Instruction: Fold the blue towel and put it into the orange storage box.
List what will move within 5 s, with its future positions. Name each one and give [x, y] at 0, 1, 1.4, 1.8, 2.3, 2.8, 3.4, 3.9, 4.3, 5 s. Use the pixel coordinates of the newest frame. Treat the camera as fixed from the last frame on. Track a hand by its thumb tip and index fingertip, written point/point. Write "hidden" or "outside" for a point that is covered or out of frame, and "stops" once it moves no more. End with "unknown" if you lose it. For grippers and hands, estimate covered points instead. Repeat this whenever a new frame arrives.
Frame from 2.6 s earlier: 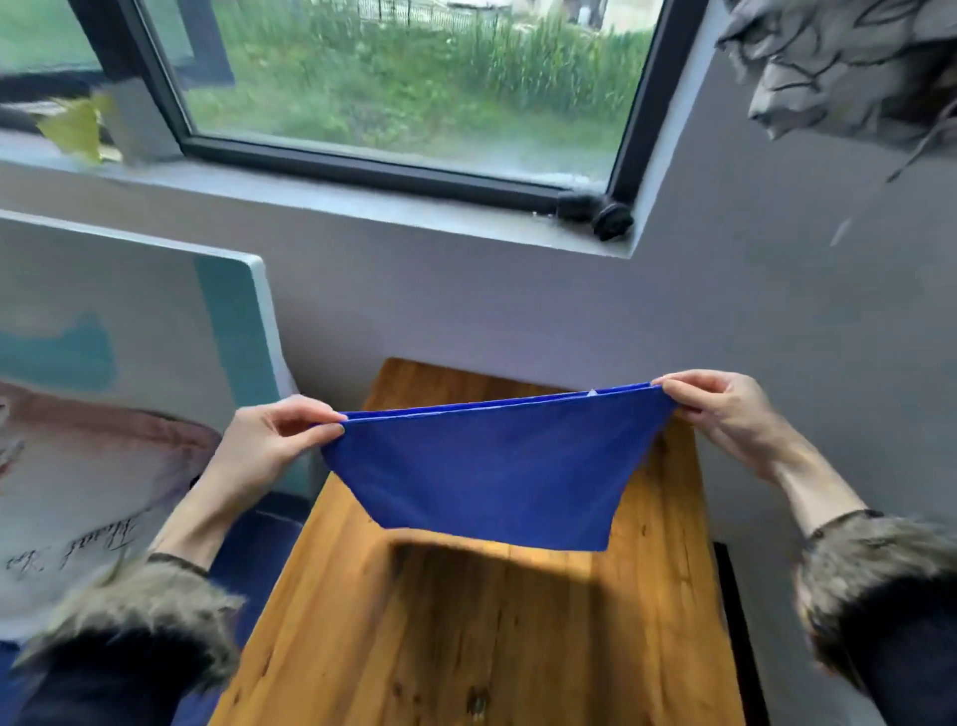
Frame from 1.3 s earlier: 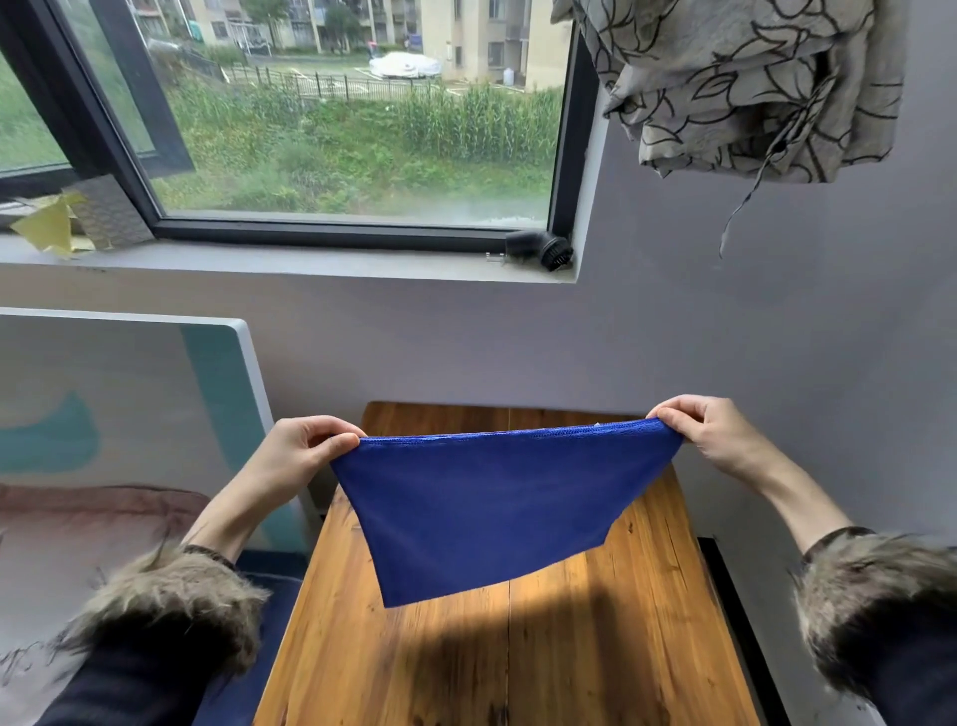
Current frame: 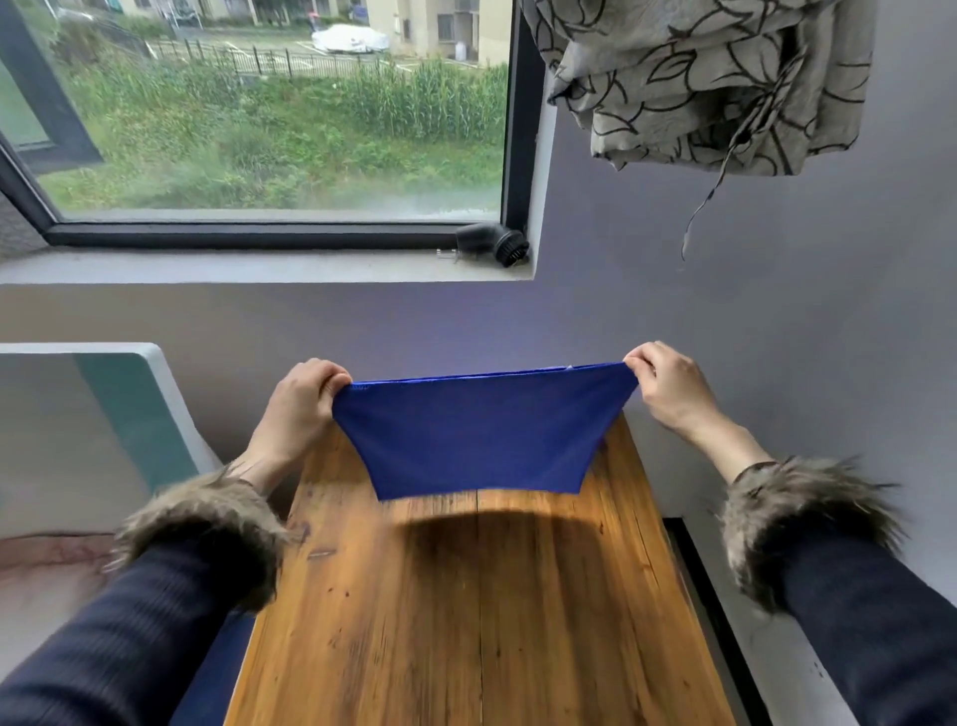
blue towel: [481, 433] [486, 644] [482, 606] [481, 602] [482, 596] [483, 597] [483, 597] [483, 597] [484, 598] [490, 590]
left hand: [334, 378]/[343, 386] [365, 715]/outside [374, 564]/[377, 572] [389, 540]/[390, 548] [387, 539]/[375, 529] [441, 594]/[442, 562] [398, 621]/[386, 586] [370, 622]/[360, 600] [384, 626]/[364, 630] [423, 591]/[416, 568]
right hand: [635, 358]/[627, 369] [628, 694]/[626, 713] [589, 547]/[587, 562] [572, 529]/[573, 539] [582, 532]/[591, 531] [517, 587]/[519, 553] [493, 600]/[500, 563] [517, 598]/[526, 563] [460, 621]/[468, 583] [492, 609]/[493, 585]

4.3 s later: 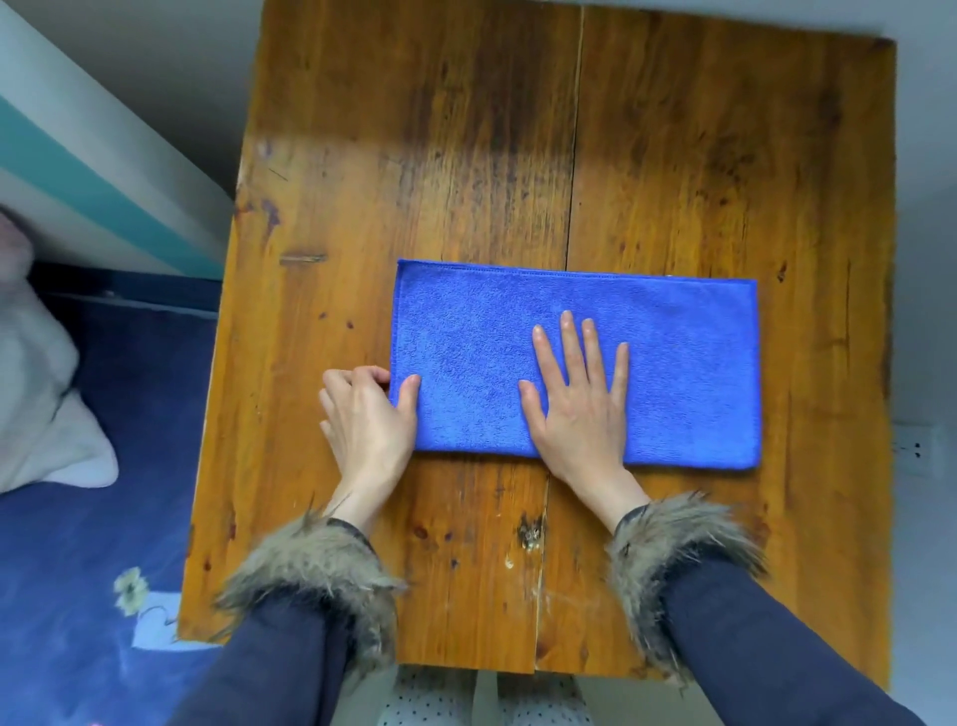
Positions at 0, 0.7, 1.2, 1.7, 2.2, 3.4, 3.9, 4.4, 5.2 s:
blue towel: [574, 364] [611, 370] [677, 358] [672, 368] [671, 360] [669, 370] [669, 370] [664, 369] [615, 455]
left hand: [410, 376]/[382, 375] [480, 353]/[465, 310] [734, 378]/[705, 324] [736, 410]/[726, 351] [663, 407]/[672, 368] [660, 358]/[658, 301] [663, 356]/[663, 297] [596, 350]/[575, 333] [536, 468]/[548, 464]
right hand: [525, 382]/[541, 331] [585, 380]/[586, 343] [754, 438]/[737, 416] [777, 434]/[744, 418] [727, 420]/[732, 419] [710, 339]/[713, 292] [716, 340]/[718, 291] [738, 354]/[733, 374] [678, 407]/[680, 408]

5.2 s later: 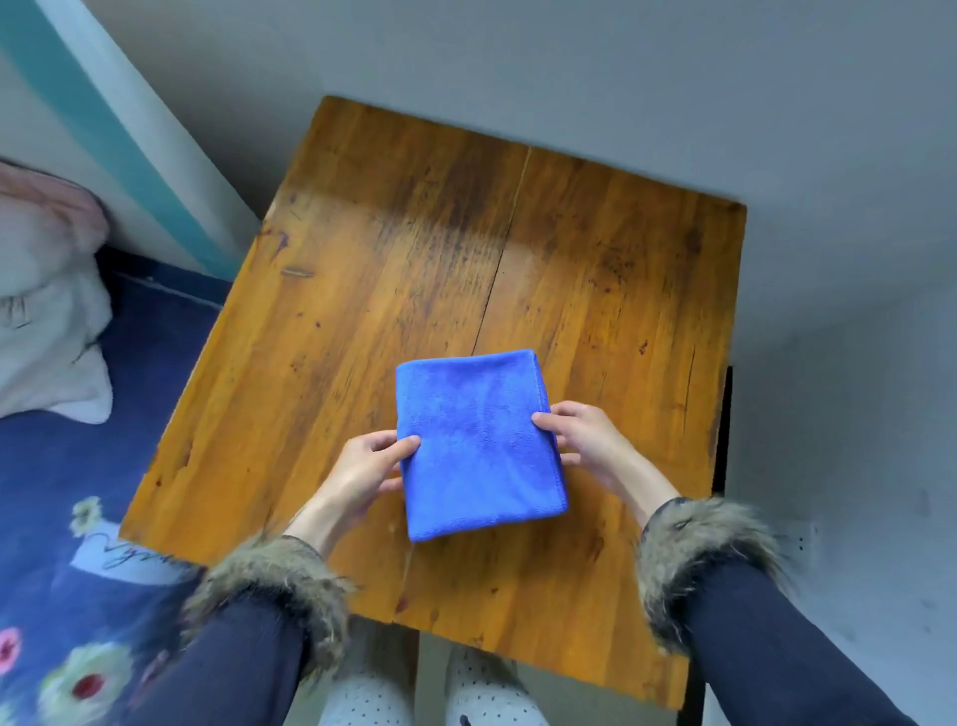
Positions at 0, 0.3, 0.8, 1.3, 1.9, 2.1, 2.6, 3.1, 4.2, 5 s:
blue towel: [477, 443] [303, 537] outside outside outside outside outside outside outside hidden
left hand: [418, 441]/[428, 440] [225, 565]/[243, 554] outside outside outside outside outside outside unknown
right hand: [530, 418]/[532, 419] [362, 480]/[365, 486] outside outside outside outside outside outside unknown

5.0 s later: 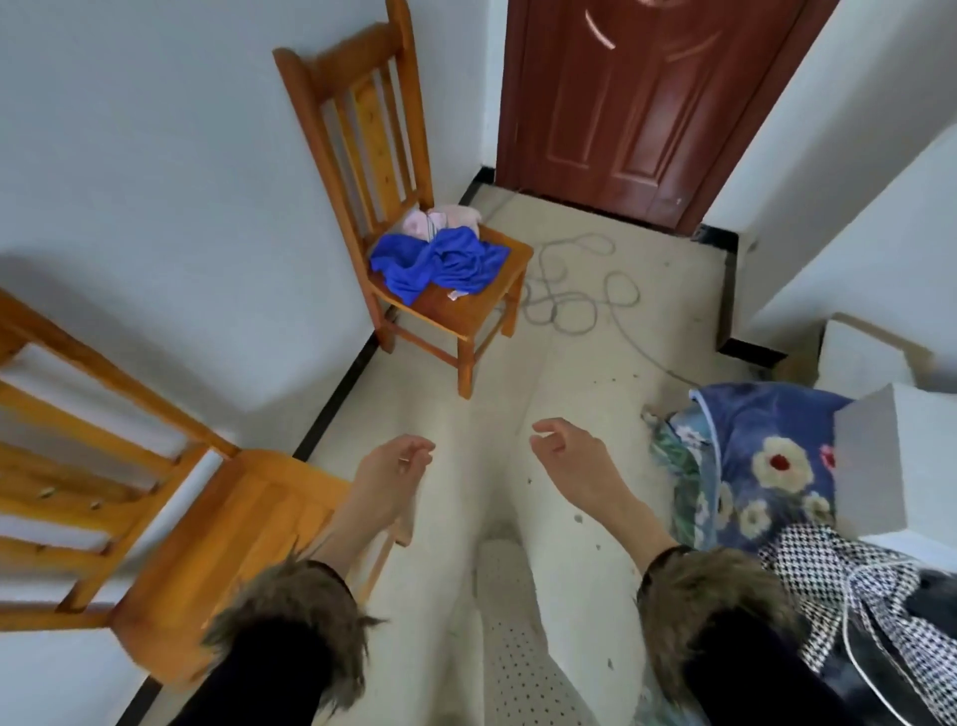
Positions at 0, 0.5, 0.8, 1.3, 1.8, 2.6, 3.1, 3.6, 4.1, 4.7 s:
blue towel with white tag: [456, 260] [456, 260] [456, 260] [456, 260] [456, 248] [383, 153] [327, 398] outside hidden hidden
left hand: [424, 446]/[433, 446] [446, 262]/[456, 260] [435, 239]/[446, 235] [439, 224]/[433, 218] [433, 221]/[432, 223] [305, 106]/[309, 104] [238, 478]/[248, 395] unknown
right hand: [534, 432]/[530, 424] [516, 224]/[512, 229] [501, 198]/[501, 204] [477, 202]/[474, 201] [465, 237]/[465, 232] [362, 115]/[362, 125] [231, 282]/[234, 305] outside unknown

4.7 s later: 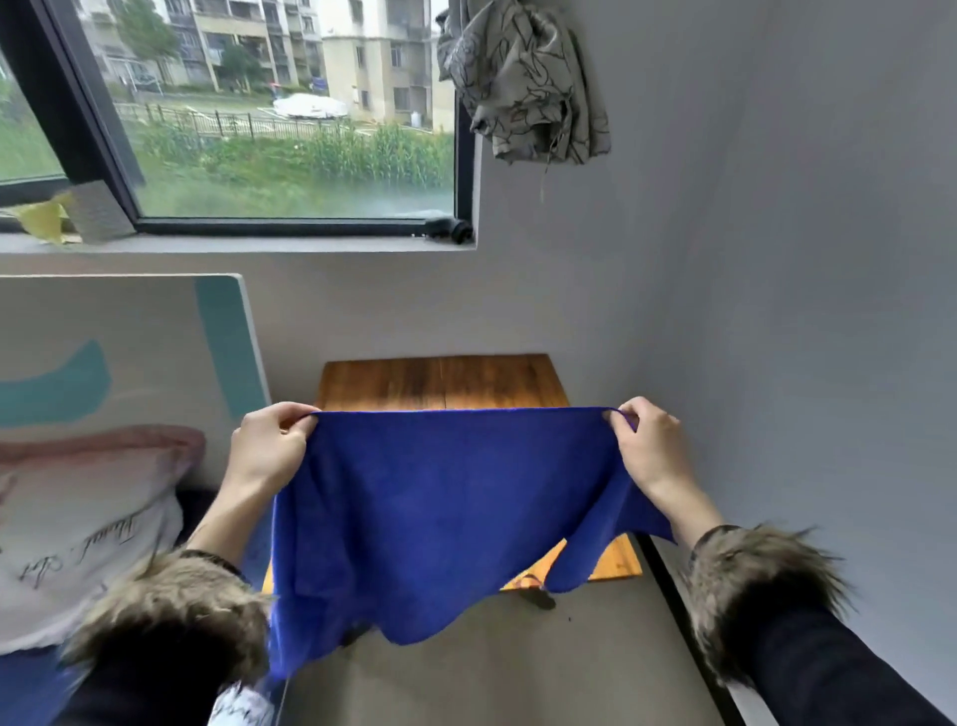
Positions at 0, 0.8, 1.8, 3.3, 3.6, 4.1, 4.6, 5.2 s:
blue towel with white tag: [449, 509] [453, 316] [445, 454] [424, 448] [418, 445] [414, 438] [409, 429] [427, 443]
left hand: [310, 416]/[322, 411] [350, 273]/[359, 273] [358, 483]/[370, 477] [268, 522]/[268, 531] [268, 503]/[269, 510] [294, 445]/[296, 463] [303, 424]/[294, 423] [341, 450]/[331, 432]
right hand: [614, 412]/[615, 422] [545, 280]/[537, 282] [503, 470]/[505, 473] [401, 499]/[399, 473] [401, 494]/[400, 471] [382, 475]/[385, 449] stops

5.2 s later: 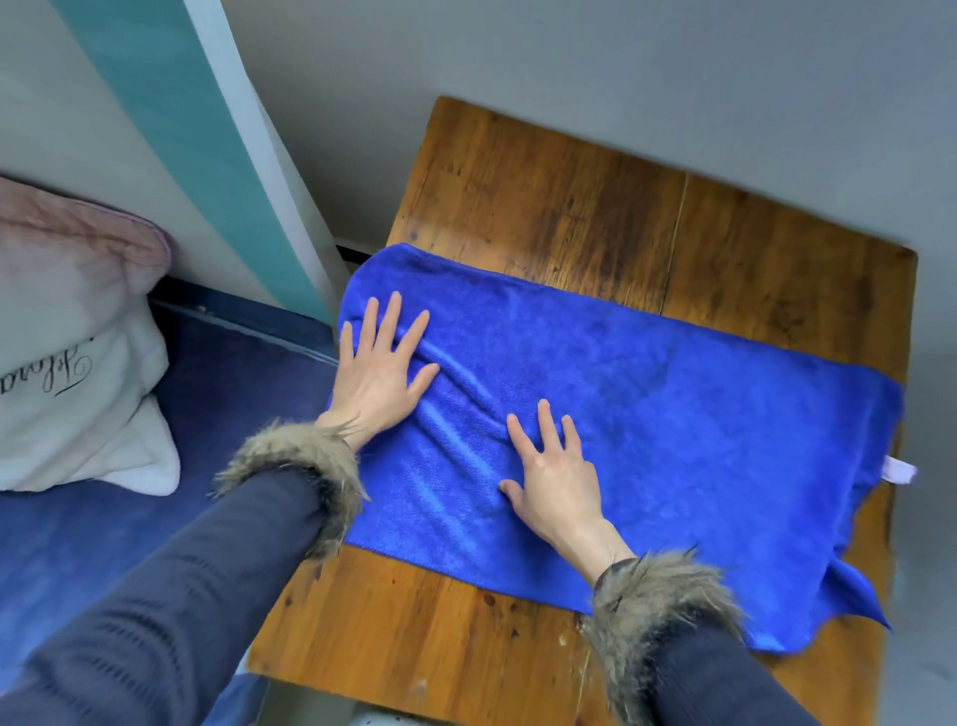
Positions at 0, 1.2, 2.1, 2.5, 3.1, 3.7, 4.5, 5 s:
blue towel with white tag: [610, 442] [610, 442] [673, 474] [646, 467] [588, 448] [586, 445] [580, 453] [637, 520]
left hand: [432, 364]/[419, 310] [573, 487]/[569, 444] [678, 561]/[692, 495] [665, 552]/[695, 500] [707, 560]/[677, 558] [689, 559]/[691, 566] [701, 561]/[697, 572] [719, 647]/[684, 651]
right hand: [498, 473]/[512, 403] [725, 493]/[740, 464] [912, 649]/[900, 659] [771, 595]/[761, 569] [831, 428]/[820, 396] [820, 348]/[802, 346] [810, 360]/[793, 356] [850, 343]/[813, 352]

